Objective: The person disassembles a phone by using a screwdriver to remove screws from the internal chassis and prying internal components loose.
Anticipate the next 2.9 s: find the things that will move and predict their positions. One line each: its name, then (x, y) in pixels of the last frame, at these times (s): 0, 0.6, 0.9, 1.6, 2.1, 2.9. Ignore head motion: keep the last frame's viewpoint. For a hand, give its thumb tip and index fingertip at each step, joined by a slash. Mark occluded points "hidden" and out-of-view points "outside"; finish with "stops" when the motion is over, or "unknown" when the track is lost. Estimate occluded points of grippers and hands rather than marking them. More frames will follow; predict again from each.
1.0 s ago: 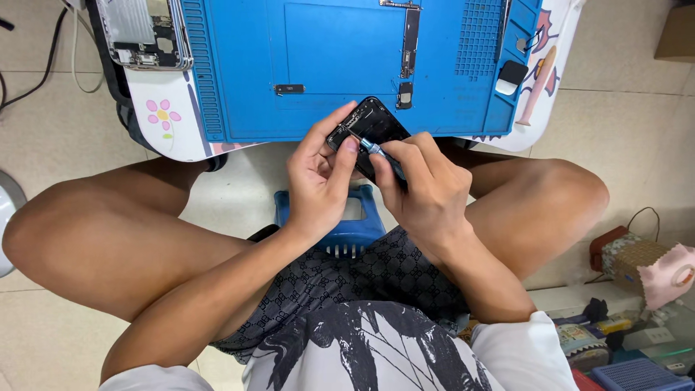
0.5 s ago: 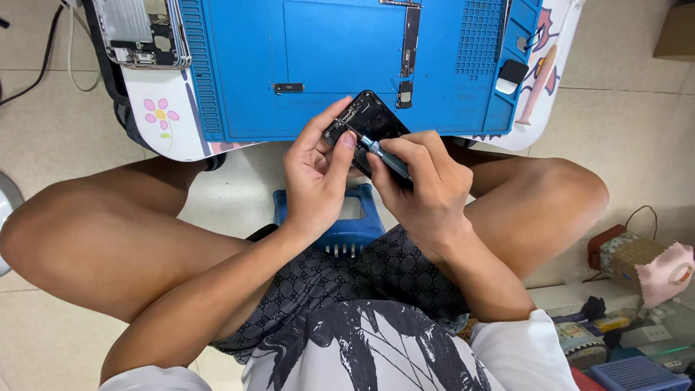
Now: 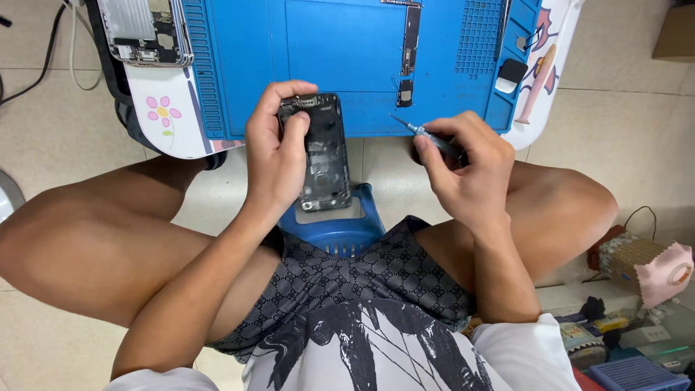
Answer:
black phone chassis: (320, 152) (345, 172) (350, 175) hidden hidden hidden
small blue and black precision screwdriver: (431, 138) (408, 155) (406, 151) (404, 149) (403, 151) (430, 147)
left hand: (302, 113)/(316, 87) (351, 154)/(347, 151) (352, 158)/(355, 137) (356, 158)/(364, 132) (352, 156)/(368, 129) (351, 154)/(368, 131)
right hand: (421, 133)/(426, 128) (396, 150)/(400, 150) (396, 147)/(399, 149) (395, 146)/(400, 145) (392, 146)/(398, 146) (418, 142)/(423, 141)

